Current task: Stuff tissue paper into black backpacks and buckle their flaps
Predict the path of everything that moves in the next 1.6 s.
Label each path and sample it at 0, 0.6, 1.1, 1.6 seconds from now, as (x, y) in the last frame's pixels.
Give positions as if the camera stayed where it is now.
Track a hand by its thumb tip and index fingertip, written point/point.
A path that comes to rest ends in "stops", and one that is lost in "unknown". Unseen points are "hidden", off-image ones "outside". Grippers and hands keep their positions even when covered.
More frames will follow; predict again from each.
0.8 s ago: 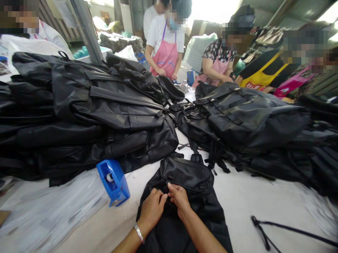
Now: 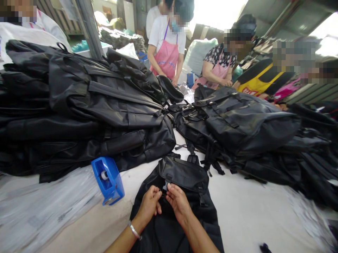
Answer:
black backpack: (178, 209) (177, 205) (176, 203) (177, 201)
left hand: (162, 190)/(161, 194) (162, 189)/(161, 193) (163, 193)/(161, 186) (164, 192)/(162, 184)

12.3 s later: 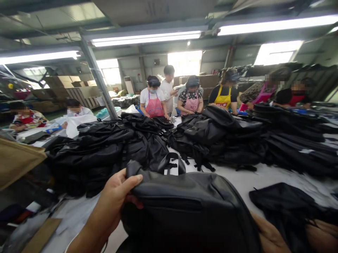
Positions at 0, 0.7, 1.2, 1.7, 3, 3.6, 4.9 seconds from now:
black backpack: (187, 214) (195, 196) (189, 177) (191, 195) (183, 221) (176, 211) (175, 196)
left hand: (144, 175)/(141, 177) (163, 165)/(163, 161) (158, 154)/(157, 154) (166, 146)/(165, 147) unknown
right hand: (244, 222)/(231, 209) (240, 226)/(232, 216) (228, 179)/(221, 173) (220, 181)/(216, 175) (208, 194)/(207, 189) (175, 191)/(174, 195) (173, 181)/(172, 184)

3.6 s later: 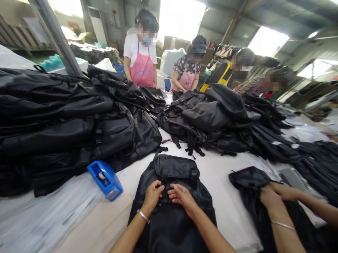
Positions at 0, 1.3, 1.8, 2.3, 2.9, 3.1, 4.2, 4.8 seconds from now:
black backpack: (173, 207) (174, 192) (174, 194) (176, 195) (176, 198) (175, 198) (175, 187) (171, 197)
left hand: (163, 186)/(162, 189) (166, 175)/(164, 181) (165, 182)/(159, 180) (161, 182)/(159, 180) (160, 182)/(160, 181) (161, 183)/(159, 181) (163, 170)/(166, 169) (159, 193)/(163, 178)
right hand: (173, 185)/(170, 187) (170, 173)/(168, 176) (168, 172)/(167, 176) (167, 172)/(165, 176) (167, 173)/(166, 178) (167, 172)/(167, 178) (164, 184)/(172, 189) (178, 194)/(181, 194)

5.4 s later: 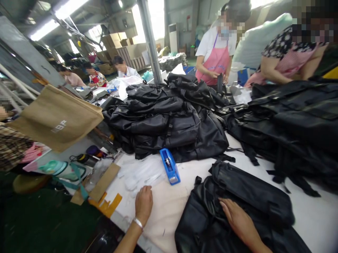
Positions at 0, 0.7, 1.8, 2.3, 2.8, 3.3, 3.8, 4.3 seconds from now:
black backpack: (232, 216) (235, 217) (262, 228) (262, 228) (254, 221) (257, 214) (249, 209) (243, 209)
white tissue paper sheet: (145, 176) (147, 181) (226, 223) (261, 232) hidden (255, 184) hidden hidden
left hand: (151, 192)/(153, 189) (139, 185)/(139, 190) unknown
right hand: (222, 206)/(219, 201) (222, 205)/(219, 199) (237, 213)/(230, 206) (300, 236)/(285, 232) outside (248, 195)/(238, 186) unknown

